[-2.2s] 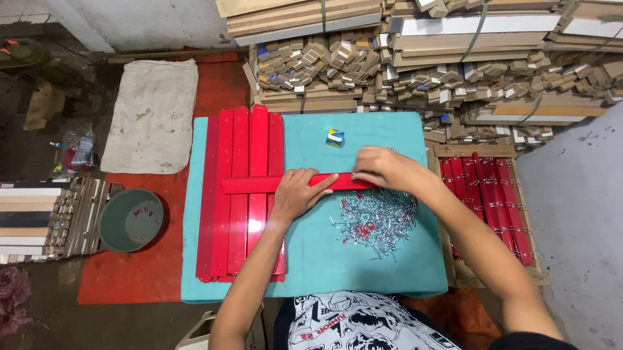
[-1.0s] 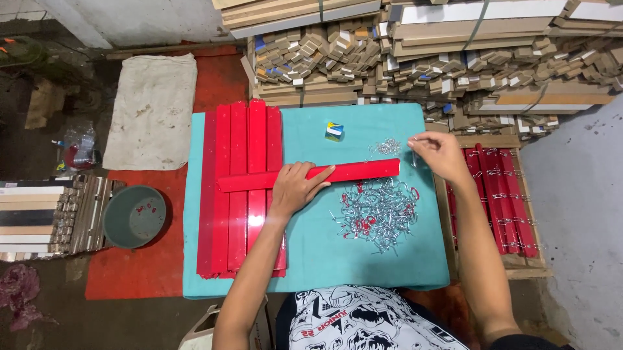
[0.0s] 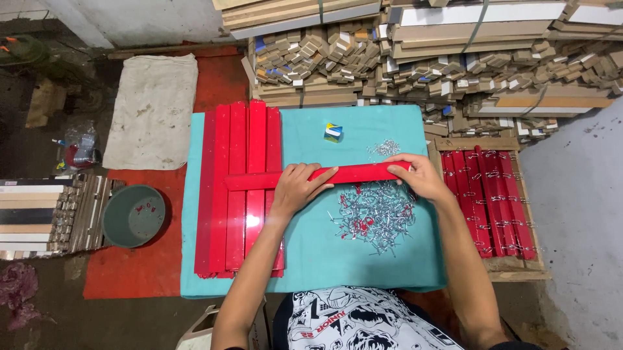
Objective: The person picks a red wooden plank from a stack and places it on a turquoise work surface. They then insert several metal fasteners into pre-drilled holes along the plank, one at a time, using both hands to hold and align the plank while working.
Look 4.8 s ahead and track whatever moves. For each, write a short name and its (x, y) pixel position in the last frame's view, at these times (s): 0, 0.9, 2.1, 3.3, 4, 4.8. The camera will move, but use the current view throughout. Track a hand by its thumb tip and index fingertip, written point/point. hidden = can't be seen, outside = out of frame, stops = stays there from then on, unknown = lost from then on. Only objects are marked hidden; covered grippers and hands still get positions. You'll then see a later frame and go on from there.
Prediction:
red wooden plank: (317, 176) (396, 179) (386, 175) (385, 175) stops
small metal screw eye: hidden hidden hidden hidden (377, 137) (319, 171)
left hand: (332, 184)/(335, 169) (330, 186)/(326, 164) (323, 180)/(320, 169) stops
right hand: (390, 172)/(385, 164) (472, 180)/(467, 173) (461, 168)/(453, 164) (387, 146)/(386, 140) (378, 137)/(374, 130) (322, 170)/(319, 170)

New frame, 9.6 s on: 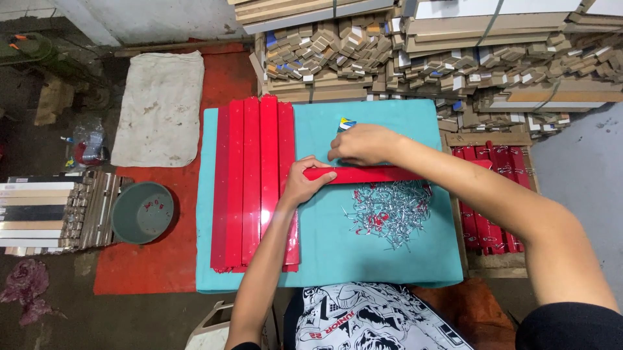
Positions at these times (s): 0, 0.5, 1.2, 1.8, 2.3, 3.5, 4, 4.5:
right hand: (348, 158)/(338, 160) (341, 163)/(339, 167) (330, 163)/(342, 168) (344, 156)/(336, 163) (333, 165)/(340, 169) (336, 166)/(340, 169) (331, 162)/(340, 167) (500, 146)/(495, 141)

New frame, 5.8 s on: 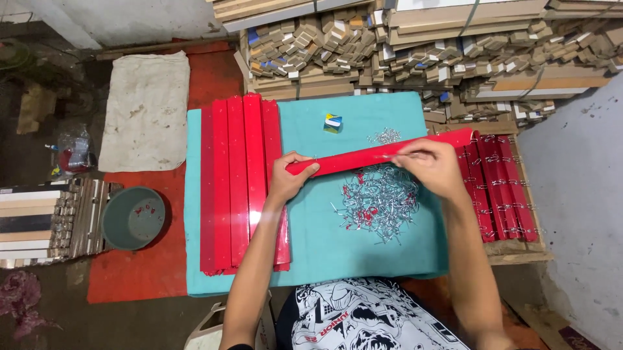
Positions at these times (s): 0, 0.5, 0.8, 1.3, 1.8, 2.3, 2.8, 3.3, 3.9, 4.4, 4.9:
silver metal hook: (387, 157) (333, 150) (327, 154) (325, 155) (325, 156) (297, 161) (321, 149) (322, 150) (323, 151) (299, 158) (320, 149)
right hand: (396, 161)/(397, 152) (347, 150)/(341, 147) (340, 150)/(334, 151) (339, 150)/(332, 153) (340, 156)/(339, 154) (298, 161)/(292, 159) (325, 136)/(321, 133) (308, 172)/(302, 171) (327, 143)/(326, 135) (297, 162)/(293, 156) (324, 140)/(323, 134)

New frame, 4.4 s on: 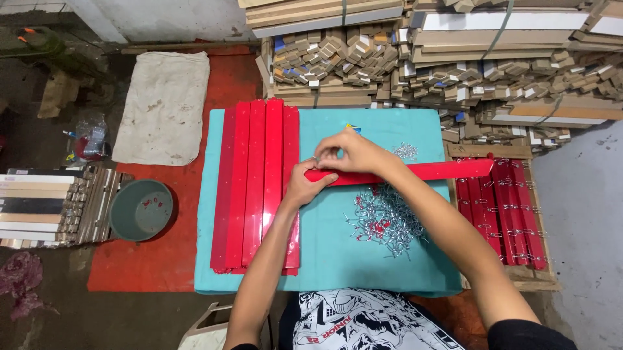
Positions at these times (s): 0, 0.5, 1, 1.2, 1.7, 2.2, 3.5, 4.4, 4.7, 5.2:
silver metal hook: (319, 163) (339, 157) (320, 155) (312, 154) (345, 163) (312, 162) (317, 162) (324, 150) (333, 156) hidden
right hand: (317, 167)/(314, 161) (344, 149)/(343, 143) (318, 175)/(317, 173) (312, 162)/(314, 160) (351, 167)/(350, 157) (311, 165)/(305, 149) (311, 160)/(308, 151) (326, 153)/(322, 148) (343, 160)/(338, 163) (347, 167)/(341, 174)

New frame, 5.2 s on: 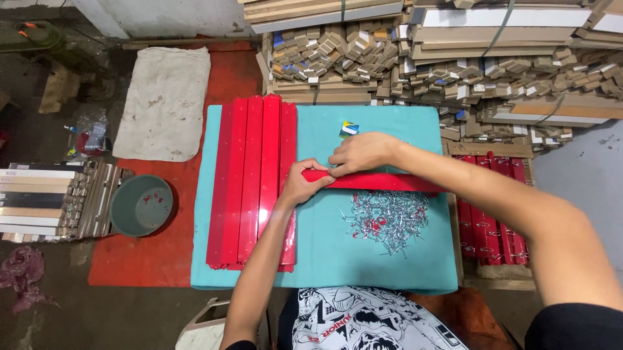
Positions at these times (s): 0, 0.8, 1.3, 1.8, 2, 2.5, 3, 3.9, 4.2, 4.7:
red wooden plank: (391, 182) (387, 178) (394, 164) (394, 160) (394, 160) (392, 161) (358, 154) (335, 165) stops
silver metal hook: hidden hidden (353, 158) (383, 201) hidden hidden hidden hidden hidden hidden
silver metal hook: hidden hidden hidden hidden hidden hidden hidden (387, 199) (429, 170) (432, 165)
left hand: (335, 179)/(330, 169) (335, 176)/(325, 171) (333, 172)/(326, 165) (331, 169)/(325, 161) (331, 169)/(324, 162) (326, 166)/(320, 160) (328, 168)/(317, 137) (330, 175)/(334, 156) stops
right hand: (344, 165)/(338, 172) (332, 166)/(337, 174) (356, 158)/(359, 166) (385, 204)/(383, 200) (387, 201)/(387, 195) (476, 155)/(469, 155) (442, 155)/(438, 156) (389, 204)/(385, 198) (435, 175)/(439, 171) (430, 171)/(433, 170)

